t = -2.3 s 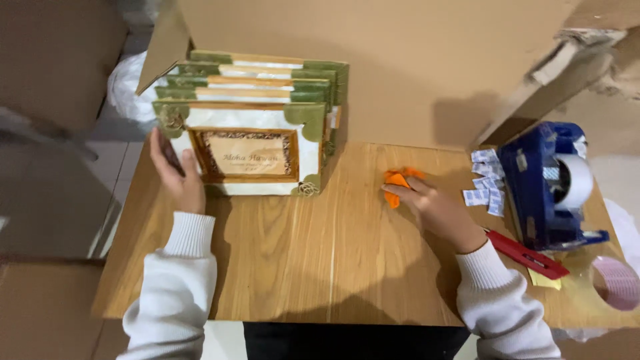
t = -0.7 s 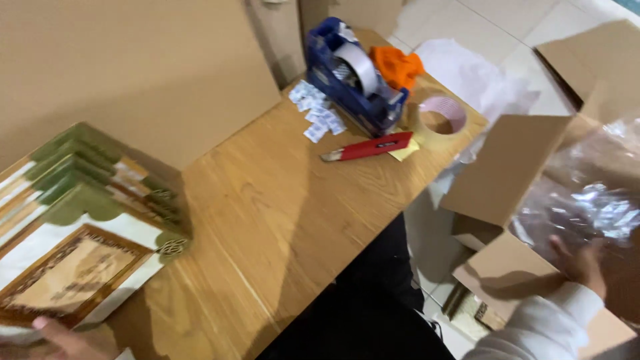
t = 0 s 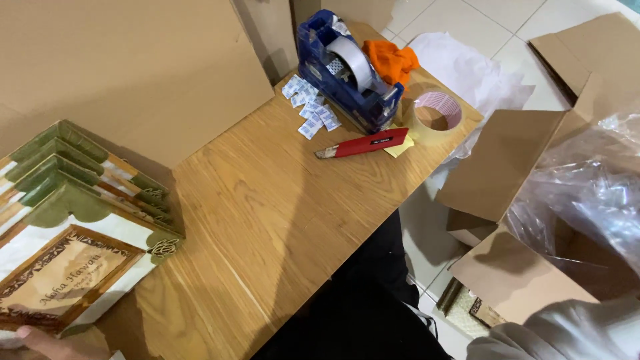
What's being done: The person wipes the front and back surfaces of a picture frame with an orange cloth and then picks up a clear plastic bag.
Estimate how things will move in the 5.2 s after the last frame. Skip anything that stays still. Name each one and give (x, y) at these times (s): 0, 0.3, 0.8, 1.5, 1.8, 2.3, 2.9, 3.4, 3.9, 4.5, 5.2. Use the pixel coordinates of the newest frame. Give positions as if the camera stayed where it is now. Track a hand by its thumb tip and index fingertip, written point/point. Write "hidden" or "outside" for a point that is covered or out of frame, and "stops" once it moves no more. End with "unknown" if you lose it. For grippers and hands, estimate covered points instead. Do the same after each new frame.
clear plastic bag: hidden (532, 158) (167, 268) (187, 266) (206, 252) (202, 258) (232, 219) (255, 200) (262, 223) (272, 234) (273, 227)

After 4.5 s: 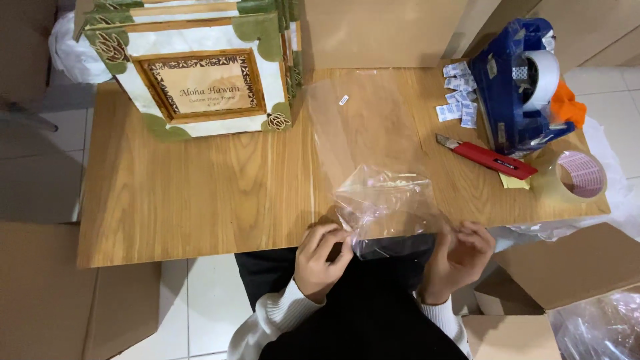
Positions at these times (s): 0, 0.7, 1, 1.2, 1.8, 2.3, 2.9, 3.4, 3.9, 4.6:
clear plastic bag: (372, 165) (370, 162) (371, 151) (374, 160) (373, 158) (368, 156) (371, 149) (378, 155) (373, 155) (368, 156)
left hand: (349, 238)/(349, 233) (371, 253)/(377, 246) (367, 246)/(372, 239) (369, 254)/(367, 223) (374, 264)/(372, 214) (360, 202)/(372, 186) (379, 220)/(394, 204) (370, 208)/(391, 197) (396, 249)/(397, 201) (395, 209)/(393, 191)
right hand: (448, 226)/(460, 234) (417, 239)/(424, 205) (404, 212)/(410, 185) (410, 212)/(403, 199) (372, 221)/(388, 171) (386, 250)/(396, 177) (384, 250)/(400, 167) (408, 240)/(419, 182) (388, 256)/(394, 182) (344, 137)/(331, 101)

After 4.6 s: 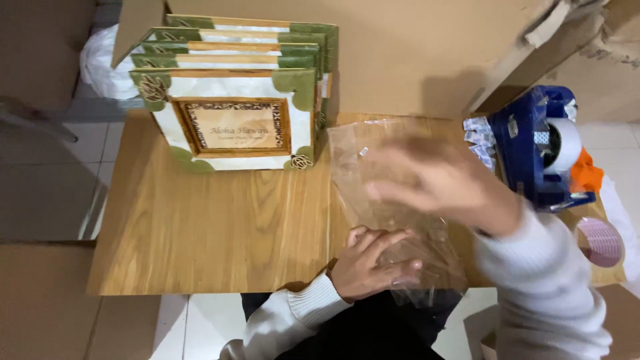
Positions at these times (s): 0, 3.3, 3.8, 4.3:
clear plastic bag: (392, 213) (399, 203) (405, 191) (409, 178)
green and white picture frame: (230, 122) hidden hidden (491, 332)
left hand: (415, 268)/(417, 254) (409, 272)/(398, 240) (406, 269)/(410, 246) (427, 311)/(423, 250)

